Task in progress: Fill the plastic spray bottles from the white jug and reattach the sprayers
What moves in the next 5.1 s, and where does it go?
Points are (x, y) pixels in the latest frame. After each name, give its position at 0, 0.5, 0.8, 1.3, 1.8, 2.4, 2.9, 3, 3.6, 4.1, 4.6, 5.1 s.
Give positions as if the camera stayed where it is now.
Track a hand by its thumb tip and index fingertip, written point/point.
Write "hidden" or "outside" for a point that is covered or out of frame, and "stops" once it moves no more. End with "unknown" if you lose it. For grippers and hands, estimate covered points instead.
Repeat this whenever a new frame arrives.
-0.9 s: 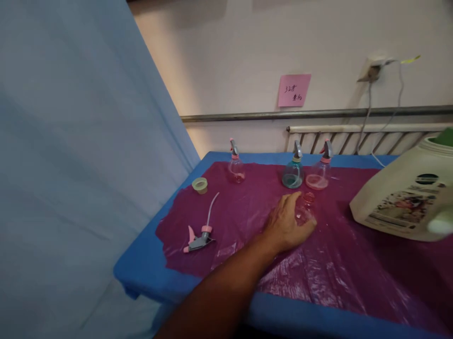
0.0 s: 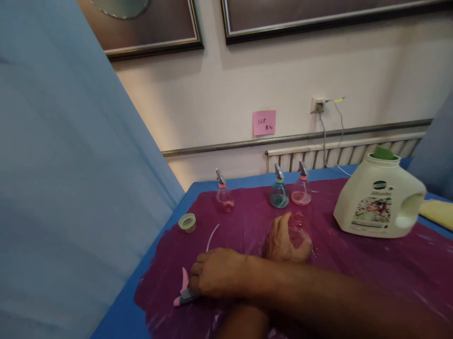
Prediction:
grey and pink trigger sprayer: (188, 293) (308, 167) (329, 156) (293, 190) (298, 198) (296, 201) stops
right hand: (195, 295)/(202, 288) (303, 187)/(298, 172) (325, 171)/(317, 162) (296, 204)/(289, 193) (304, 210)/(292, 202) (296, 216)/(292, 198) (297, 217)/(293, 190) (301, 214)/(294, 190) (297, 217)/(295, 188) (299, 217)/(296, 187) stops

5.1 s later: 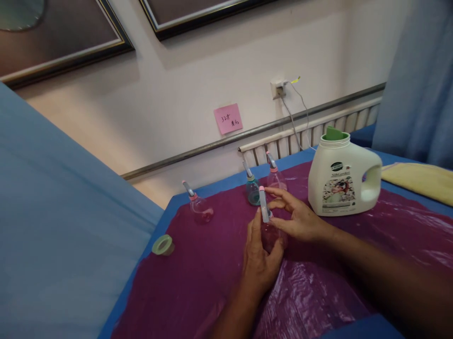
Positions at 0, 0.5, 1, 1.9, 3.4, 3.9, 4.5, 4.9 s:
clear pink spray bottle: (272, 235) (272, 233) (273, 236) (235, 205) (235, 200) stops
grey and pink trigger sprayer: (264, 205) (265, 204) (266, 203) (232, 179) (225, 179) stops
clear pink spray bottle: (202, 211) (202, 211) (202, 211) (202, 211) (260, 222) (273, 239) stops
grey and pink trigger sprayer: (189, 189) (189, 189) (189, 189) (189, 189) (252, 194) (268, 213) (266, 212) (264, 214)
left hand: (278, 239)/(260, 209) (282, 239)/(253, 210) (285, 239)/(254, 213) (279, 240)/(277, 243) (268, 238)/(265, 240) (279, 242)/(269, 223) (280, 241)/(271, 223) (283, 241)/(270, 219)
right hand: (270, 221)/(262, 189) (268, 222)/(265, 199) (261, 225)/(262, 216) (231, 188)/(232, 183) (251, 210)/(247, 189) (266, 230)/(264, 207) (268, 229)/(264, 202) (272, 227)/(264, 199)

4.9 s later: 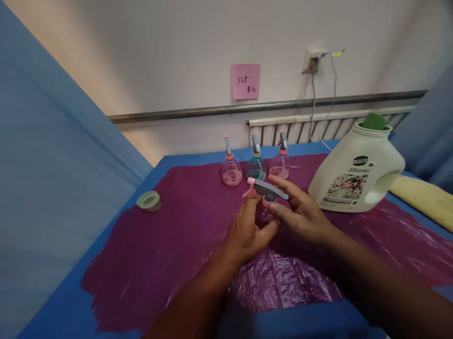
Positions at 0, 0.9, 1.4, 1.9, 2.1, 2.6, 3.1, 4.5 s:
white detergent jug with green spout: (356, 169) (356, 169) (356, 169) (356, 169) (356, 169) (356, 169) (356, 169) (359, 186)
clear pink spray bottle: (265, 216) (267, 218) (267, 216) (273, 216) (274, 216) (269, 216) (262, 213) (271, 209)
grey and pink trigger sprayer: (268, 190) (265, 188) (316, 151) (180, 252) (130, 301) (150, 271) (161, 263) (161, 263)
left hand: (275, 222)/(267, 199) (276, 223)/(269, 199) (277, 224)/(270, 201) (276, 221)/(270, 206) (284, 230)/(273, 204) (274, 226)/(268, 199) stops
right hand: (270, 206)/(268, 177) (269, 209)/(272, 180) (306, 173)/(310, 161) (207, 246)/(174, 248) (152, 282)/(147, 289) (149, 274)/(160, 260) (281, 220)/(272, 199) (381, 159)/(363, 150)

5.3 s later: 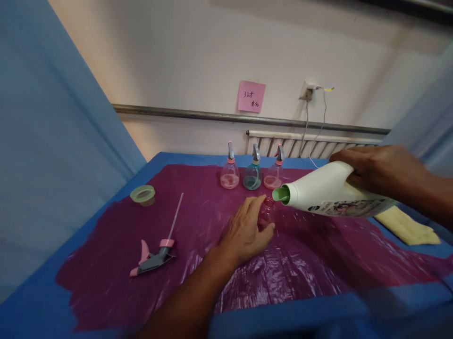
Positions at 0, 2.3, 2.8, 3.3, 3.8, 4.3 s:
white detergent jug with green spout: (336, 191) (345, 185) stops

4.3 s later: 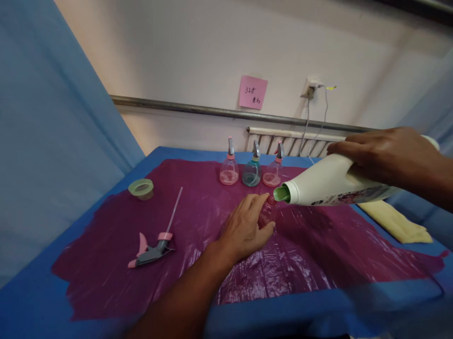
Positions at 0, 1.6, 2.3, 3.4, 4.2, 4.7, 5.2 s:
white detergent jug with green spout: (343, 181) (342, 180) (342, 179) (335, 189) (326, 184) (328, 184) (334, 185)
left hand: (270, 223)/(271, 197) (270, 224)/(270, 197) (270, 224)/(270, 197) (270, 223)/(270, 198) (264, 218)/(261, 191) (273, 229)/(264, 195) (268, 234)/(262, 197)
right hand: (352, 158)/(334, 158) (353, 157)/(332, 157) (354, 159)/(331, 157) (348, 171)/(330, 162) (344, 179)/(343, 175) unknown

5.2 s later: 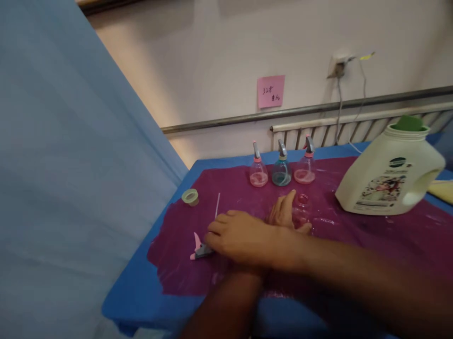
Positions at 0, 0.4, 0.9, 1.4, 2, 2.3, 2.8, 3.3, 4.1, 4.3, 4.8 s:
clear pink spray bottle: (302, 211) (297, 212) (293, 213) (294, 212) (295, 210) (297, 210) (294, 212) (294, 212) (295, 212) (297, 211) (292, 213)
grey and pink trigger sprayer: (202, 250) (199, 250) (197, 248) (289, 147) (321, 144) (297, 176) (296, 180) (295, 185) (296, 180) (296, 183) (294, 184)
left hand: (305, 229)/(294, 193) (301, 228)/(291, 193) (296, 228)/(287, 193) (299, 220)/(288, 189) (300, 221)/(291, 190) (300, 220)/(295, 192) (301, 221)/(296, 195) (300, 217)/(290, 187) stops
right hand: (213, 248)/(209, 249) (205, 246)/(207, 241) (200, 246)/(205, 240) (291, 168)/(285, 149) (312, 162)/(309, 160) (298, 189)/(293, 186) (297, 195)/(292, 191) (299, 198)/(296, 191) (298, 196)/(297, 181) (297, 198)/(298, 183) (293, 198)/(298, 191)

